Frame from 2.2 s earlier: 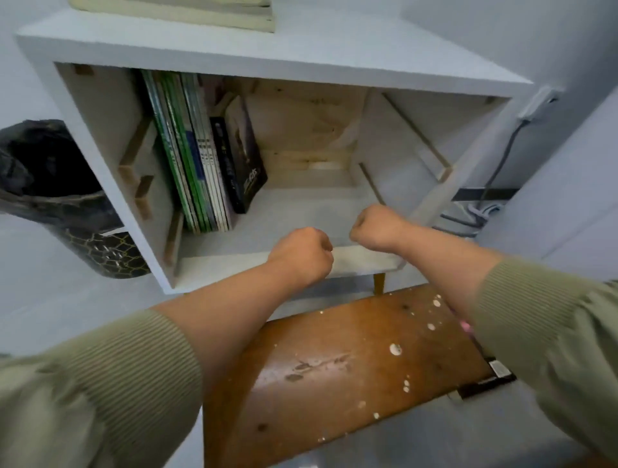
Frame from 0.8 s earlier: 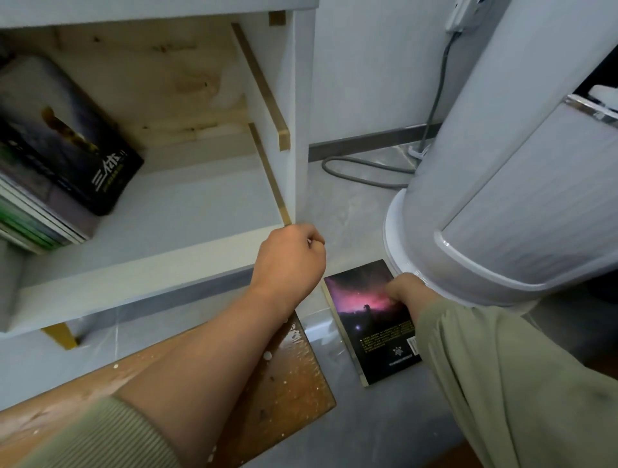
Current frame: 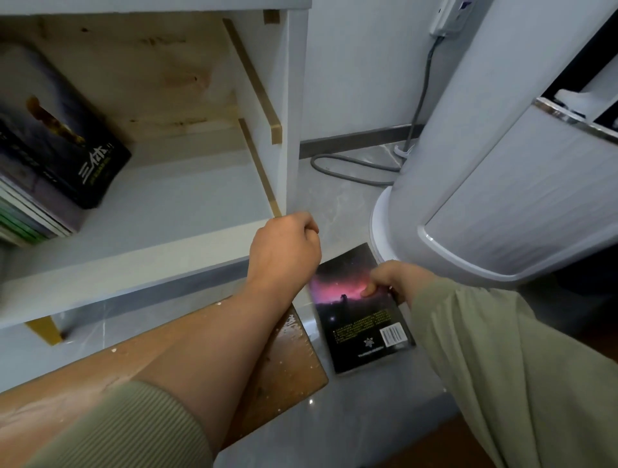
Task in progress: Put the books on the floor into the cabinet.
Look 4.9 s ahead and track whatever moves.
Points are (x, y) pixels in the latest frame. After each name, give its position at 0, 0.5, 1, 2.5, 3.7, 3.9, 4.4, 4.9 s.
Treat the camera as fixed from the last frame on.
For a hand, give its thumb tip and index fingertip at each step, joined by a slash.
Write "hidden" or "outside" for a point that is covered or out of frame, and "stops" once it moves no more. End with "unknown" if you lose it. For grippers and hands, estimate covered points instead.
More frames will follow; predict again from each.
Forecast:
black paperback book with pink nebula cover: (357, 308) (351, 299) (98, 262) (33, 144) (36, 140) (29, 146) outside outside
left hand: (301, 224)/(316, 228) (301, 271)/(284, 198) (147, 237)/(149, 225) (100, 291)/(95, 241) (100, 291)/(96, 243) (100, 290)/(95, 242) (96, 303)/(101, 265) (54, 353)/(45, 385)
right hand: (367, 300)/(372, 295) (356, 252)/(350, 250) (193, 247)/(201, 234) (70, 172)/(85, 150) (75, 184)/(101, 164) (72, 190)/(96, 157) (79, 223)/(92, 203) (104, 301)/(164, 322)

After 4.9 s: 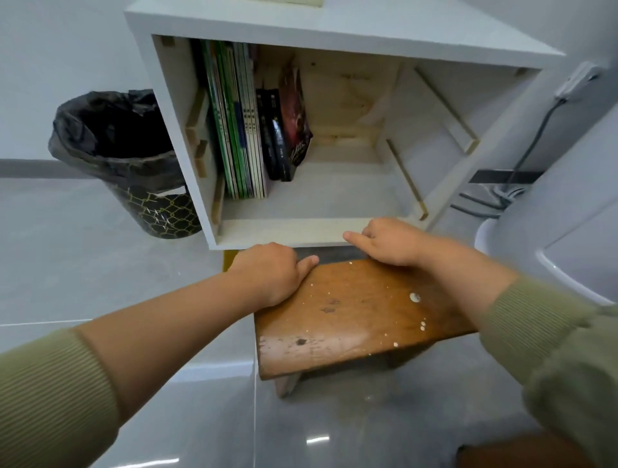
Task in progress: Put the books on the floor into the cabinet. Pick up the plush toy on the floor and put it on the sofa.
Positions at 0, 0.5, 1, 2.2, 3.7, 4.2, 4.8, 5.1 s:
left hand: (319, 254)/(290, 279) (304, 254)/(286, 285) (299, 259)/(279, 292) (348, 168)/(328, 107) unknown
right hand: (341, 232)/(373, 257) (350, 255)/(371, 280) (344, 259)/(367, 284) (392, 175)/(401, 120) unknown

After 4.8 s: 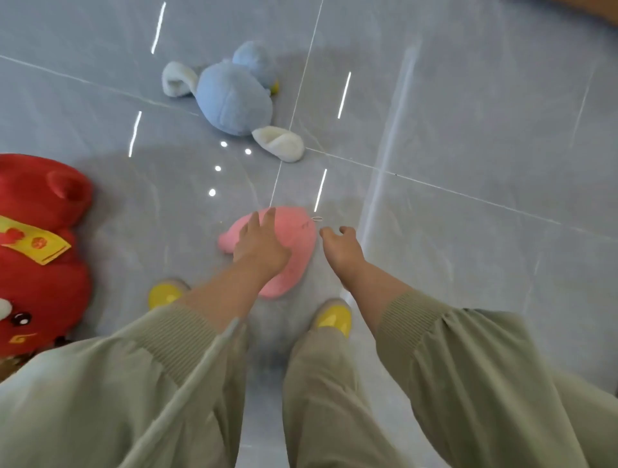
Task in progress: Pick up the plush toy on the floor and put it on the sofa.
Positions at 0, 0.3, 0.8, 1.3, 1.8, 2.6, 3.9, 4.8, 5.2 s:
pink plush bear: (282, 245) (281, 249) (228, 181) (231, 158) (227, 156) (248, 131) (247, 177) (223, 262) (200, 442)
light blue plush penguin with white ears: (237, 94) (237, 94) (237, 94) (290, 108) (293, 109) (314, 120) (306, 160) (308, 236) (265, 384)
left hand: (286, 248)/(270, 205) (282, 248)/(289, 200) (228, 165)/(240, 151) (240, 133)/(256, 124) (265, 142)/(256, 128) (235, 95)/(256, 69) (258, 155)/(255, 138) (216, 231)/(216, 172) (156, 446)/(108, 354)
right hand: (324, 227)/(340, 226) (319, 186)/(314, 193) (264, 125)/(273, 106) (303, 135)/(312, 138) (289, 138)/(279, 98) (322, 103)/(325, 94) (301, 146)/(304, 119) (321, 225)/(321, 190) (268, 361)/(226, 306)

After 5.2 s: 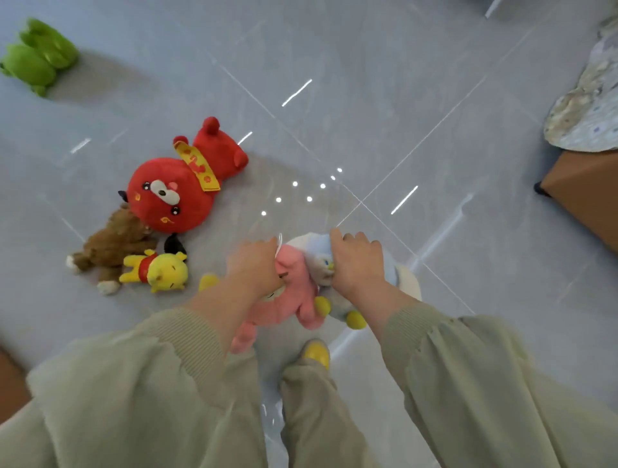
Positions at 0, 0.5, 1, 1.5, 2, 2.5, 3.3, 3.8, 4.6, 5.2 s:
pink plush bear: (282, 294) (137, 416) outside outside outside outside outside outside stops
light blue plush penguin with white ears: (333, 275) (124, 403) outside outside outside outside outside outside outside outside
left hand: (279, 275)/(277, 233) (50, 454)/(31, 424) outside outside outside outside outside outside outside outside
right hand: (341, 265)/(335, 237) (120, 386)/(99, 360) outside outside outside outside outside outside unknown

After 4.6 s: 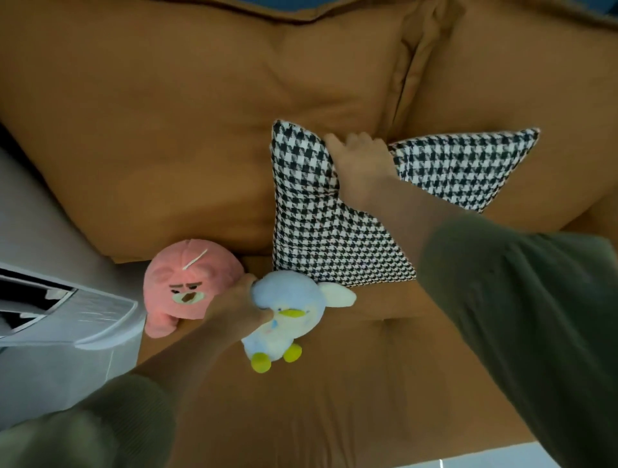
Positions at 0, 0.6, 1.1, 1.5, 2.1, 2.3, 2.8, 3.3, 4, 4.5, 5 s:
light blue plush penguin with white ears: (285, 311) (367, 277) (412, 257) (397, 259) (309, 274) (311, 266) (307, 265) (329, 274) (294, 258) (295, 264) (288, 263)
black and white houndstooth pillow: (377, 207) (506, 219) (521, 213) (545, 209) (490, 218) stops
left hand: (272, 311)/(262, 285) (367, 275)/(351, 240) (412, 260)/(398, 229) (404, 264)/(381, 233) (287, 281)/(273, 262) (271, 263)/(265, 252) (241, 266)/(234, 248) (261, 268)/(260, 256) (271, 262)/(247, 240) (272, 270)/(252, 232) (290, 292)/(298, 244)
right hand: (350, 187)/(329, 136) (514, 194)/(493, 154) (545, 187)/(525, 146) (481, 207)/(466, 160) (328, 273)/(327, 248) (328, 265)/(333, 242) (323, 264)/(325, 244) (355, 274)/(342, 255) (315, 258)/(316, 241) (310, 264)/(322, 240) (321, 282)/(338, 245)

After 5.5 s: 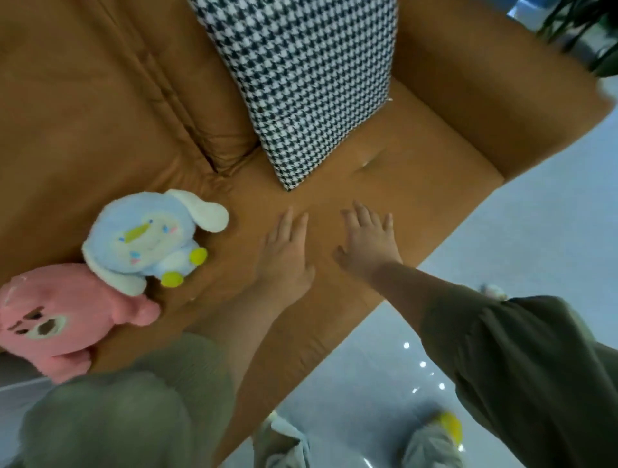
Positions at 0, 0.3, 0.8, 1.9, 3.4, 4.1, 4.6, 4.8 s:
yellow Winnie the Pooh plush: hidden hidden (571, 374) (488, 366) (481, 326) (464, 303) (475, 322) (480, 329)
brown furry plush bear: hidden (530, 336) (530, 336) (530, 336) (514, 323) (524, 353) (497, 356) (489, 356)
left hand: (312, 258)/(301, 206) (452, 287)/(444, 243) (552, 343)/(547, 314) (483, 348)/(493, 338) (487, 333)/(500, 321) (476, 295)/(460, 273) (495, 313)/(485, 294) (503, 328)/(484, 308)
right hand: (334, 244)/(343, 203) (485, 289)/(494, 257) (573, 372)/(581, 359) (523, 347)/(519, 341) (496, 355)/(527, 340) (554, 341)/(561, 347) (502, 336)/(521, 319) (492, 337)/(505, 320)

